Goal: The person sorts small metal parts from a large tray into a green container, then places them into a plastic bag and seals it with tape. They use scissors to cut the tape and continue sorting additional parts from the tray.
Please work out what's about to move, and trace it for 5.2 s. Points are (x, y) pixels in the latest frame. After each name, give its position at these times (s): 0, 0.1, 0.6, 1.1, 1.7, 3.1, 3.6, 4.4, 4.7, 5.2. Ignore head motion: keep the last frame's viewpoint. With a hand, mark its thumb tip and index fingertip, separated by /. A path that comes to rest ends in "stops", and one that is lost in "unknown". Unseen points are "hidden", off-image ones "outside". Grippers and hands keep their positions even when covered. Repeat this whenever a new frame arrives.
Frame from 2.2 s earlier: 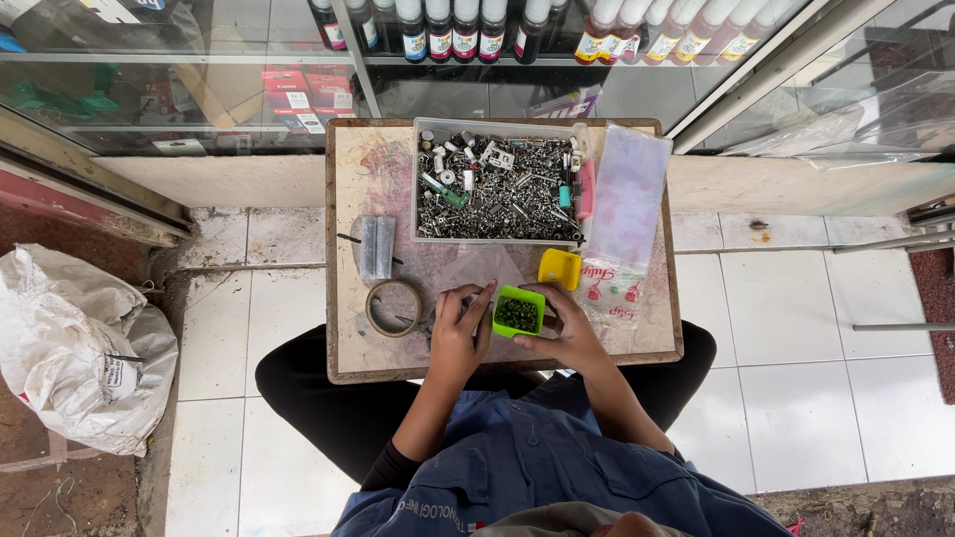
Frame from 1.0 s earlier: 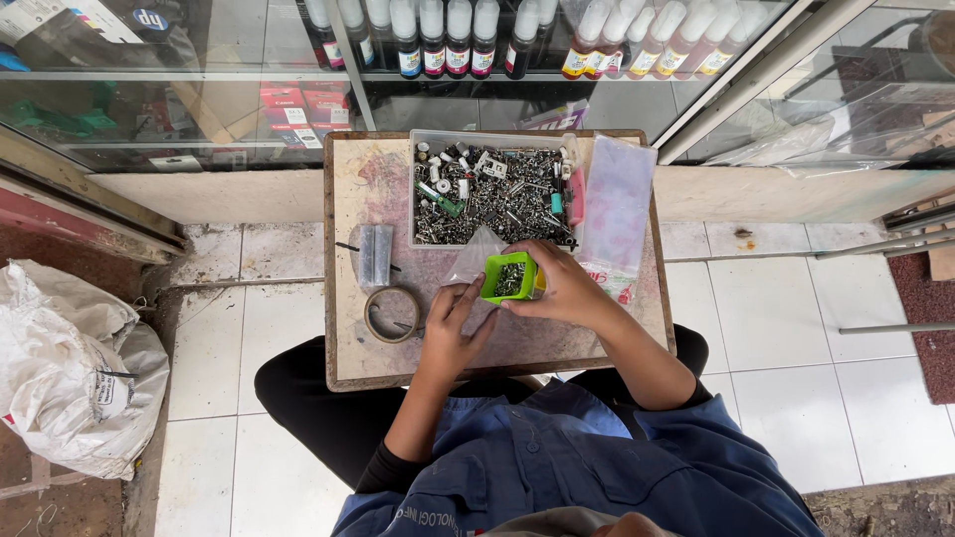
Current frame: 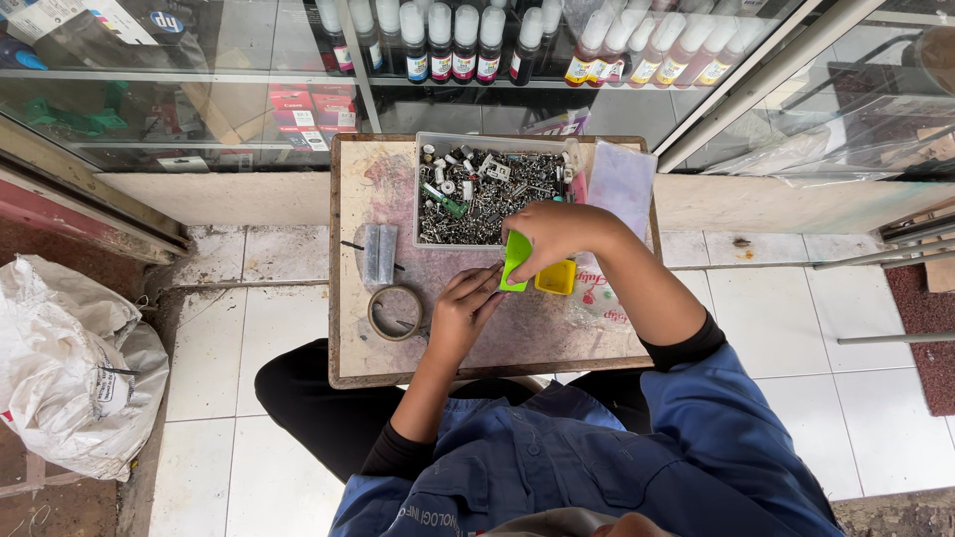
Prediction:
green plastic container: (515, 261) (514, 259) (513, 248) (517, 249) (550, 283) (511, 291) (511, 291) (539, 255) (514, 273) (562, 272)
clear plastic bag for metal parts: (494, 286) (494, 287) (497, 285) (497, 284) (486, 264) (462, 242) (462, 268) (441, 258) (425, 257) (416, 262)
left hand: (505, 291)/(507, 273) (504, 291)/(506, 274) (498, 276)/(500, 264) (494, 271)/(498, 257) (487, 280)/(464, 250) (492, 305)/(486, 282) (451, 265)/(456, 290) (413, 276)/(424, 273) (401, 264)/(422, 254) (432, 283)/(424, 267)
right hand: (507, 286)/(512, 243) (504, 280)/(512, 242) (499, 262)/(523, 247) (514, 266)/(502, 231) (545, 310)/(562, 266) (497, 275)/(494, 280) (519, 292)/(517, 277) (535, 280)/(535, 277) (523, 298)/(518, 295) (554, 295)/(551, 284)

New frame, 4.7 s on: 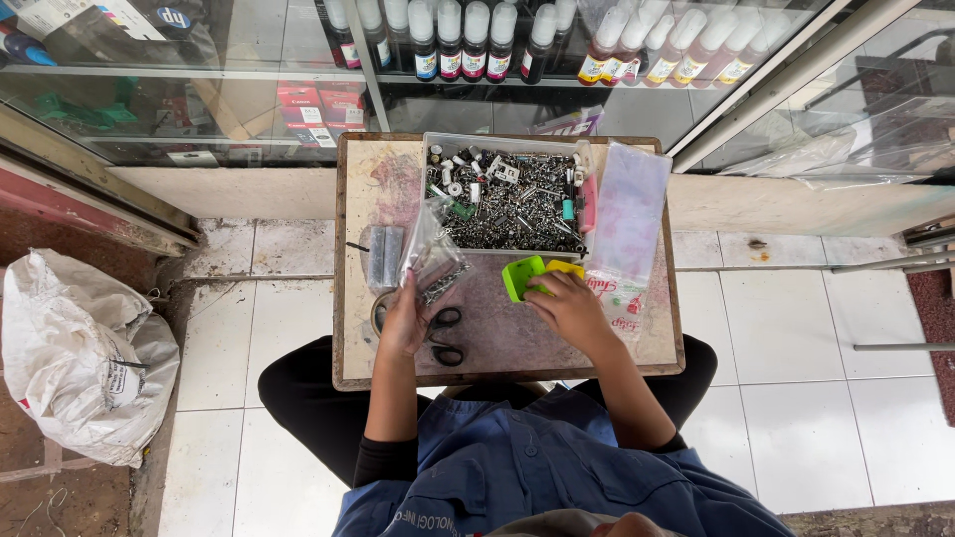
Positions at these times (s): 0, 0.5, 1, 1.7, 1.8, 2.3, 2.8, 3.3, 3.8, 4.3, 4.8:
green plastic container: (524, 277) (572, 277) stops
clear plastic bag for metal parts: (433, 260) (423, 263) (485, 282) (486, 285) (486, 291) (492, 287) (497, 295) (501, 297) (507, 297) (508, 302) (511, 310)
yellow plastic container: (566, 270) (548, 279) hidden hidden hidden hidden hidden hidden hidden hidden hidden
left hand: (408, 266)/(430, 256) (439, 285)/(432, 268) (500, 313)/(496, 270) (483, 310)/(487, 301) (480, 307)/(484, 295) (486, 308)/(487, 298) (483, 304)/(484, 298) (492, 303)/(494, 295) (487, 310)/(491, 303) (486, 309)/(488, 302) (476, 310)/(485, 309)
right hand: (532, 302)/(526, 299) (563, 299)/(561, 288) (509, 312)/(498, 279) (509, 306)/(504, 297) (514, 308)/(509, 298) (520, 303)/(512, 297) (518, 291)/(519, 299) (514, 311)/(506, 295) (523, 307)/(514, 299) (519, 301)/(509, 290) (530, 311)/(523, 309)

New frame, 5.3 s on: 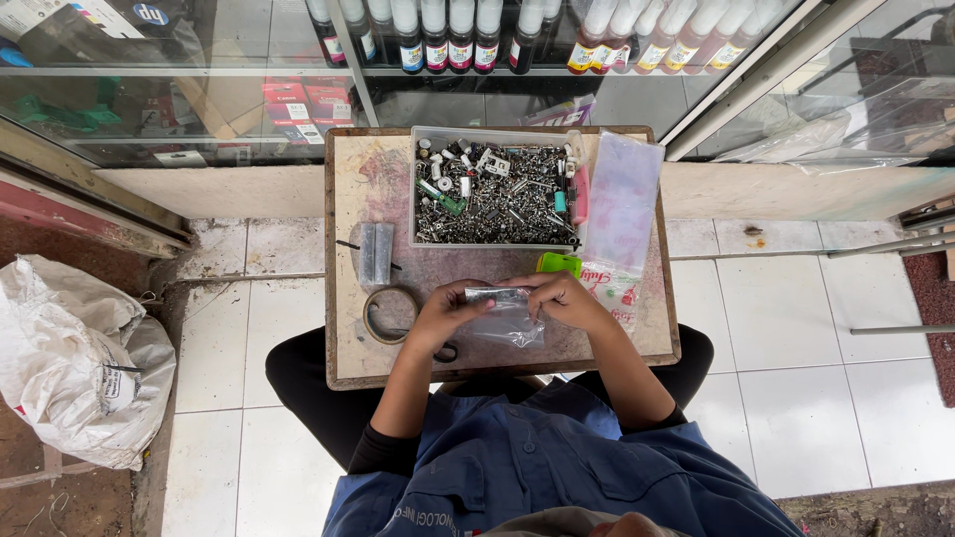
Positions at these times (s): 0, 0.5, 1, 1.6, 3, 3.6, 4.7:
right hand: (537, 298)/(530, 319) (516, 296)/(509, 269) (513, 301)/(510, 275) (509, 309)/(504, 279) (505, 298)/(500, 281) (507, 294)/(502, 283) (505, 309)/(501, 282)

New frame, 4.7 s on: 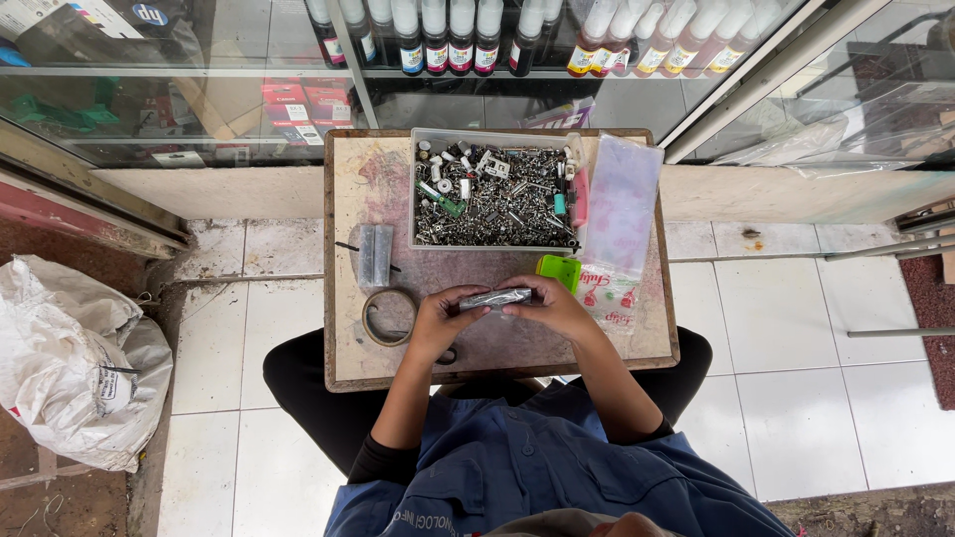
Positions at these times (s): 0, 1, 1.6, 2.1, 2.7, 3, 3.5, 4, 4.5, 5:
right hand: (504, 312)/(500, 285) (498, 308)/(498, 290) (498, 303)/(503, 300) (511, 301)/(509, 273) (511, 296)/(503, 276) (506, 301)/(503, 282) (504, 319)/(494, 292) (498, 310)/(490, 300) (500, 302)/(496, 292) (512, 290)/(510, 289)

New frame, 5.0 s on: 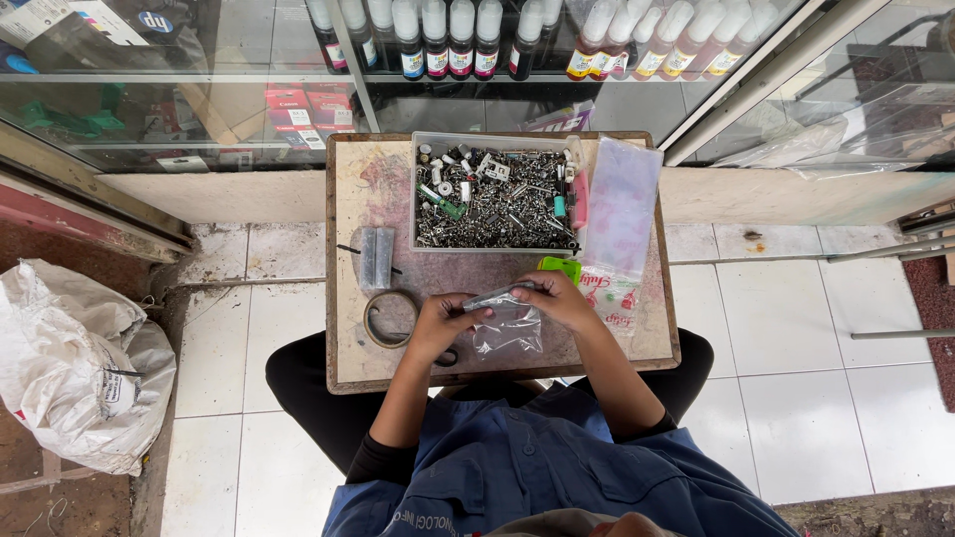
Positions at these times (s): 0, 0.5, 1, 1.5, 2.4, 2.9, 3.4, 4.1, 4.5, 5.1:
clear plastic bag for metal parts: (503, 312) (499, 313) (499, 308) (497, 303) (495, 303) (493, 304) (491, 303) (485, 302) (489, 306) (494, 325)
left hand: (492, 312)/(489, 305) (482, 314)/(482, 311) (488, 315)/(489, 312) (496, 317)/(492, 297) (492, 312)/(487, 288) (486, 311)/(482, 288) (483, 312)/(478, 301) (484, 307)/(475, 290) (487, 309)/(481, 301) (492, 332)/(480, 342)
right hand: (513, 292)/(511, 290) (509, 308)/(512, 303) (503, 319)/(500, 281) (503, 314)/(505, 298) (497, 318)/(491, 296) (501, 306)/(494, 293) (503, 308)/(499, 304) (505, 302)/(504, 287) (511, 286)/(507, 290) (515, 313)/(522, 315)

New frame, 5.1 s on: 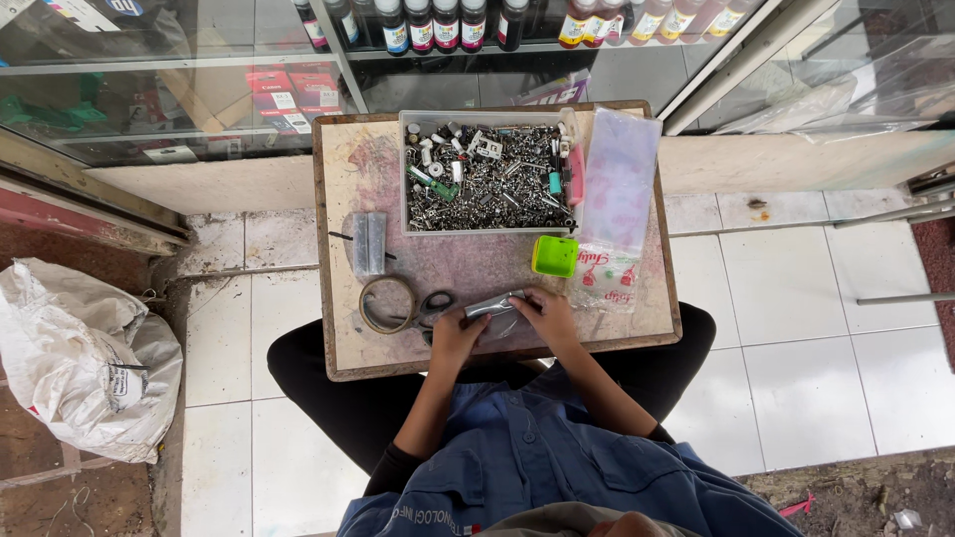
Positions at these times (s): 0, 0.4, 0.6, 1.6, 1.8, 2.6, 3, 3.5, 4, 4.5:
clear plastic bag for metal parts: (492, 309) (504, 297) (511, 298) (498, 305) (499, 306) (498, 302) (500, 286) (480, 284) (488, 291) (484, 301)
left hand: (490, 316)/(479, 327) (486, 314)/(490, 283) (502, 319)/(499, 287) (482, 311)/(481, 300) (481, 313)/(480, 301) (488, 312)/(488, 292) (489, 298)/(488, 282) (474, 288)/(478, 274) (478, 311)/(481, 293) (468, 308)/(467, 301)
right hand: (513, 296)/(520, 297) (511, 291)/(518, 282) (514, 297)/(521, 284) (511, 310)/(510, 297) (510, 312)/(510, 296) (512, 305)/(511, 296) (506, 290)/(503, 280) (498, 285)/(498, 277) (500, 298)/(500, 296) (498, 297)/(493, 289)

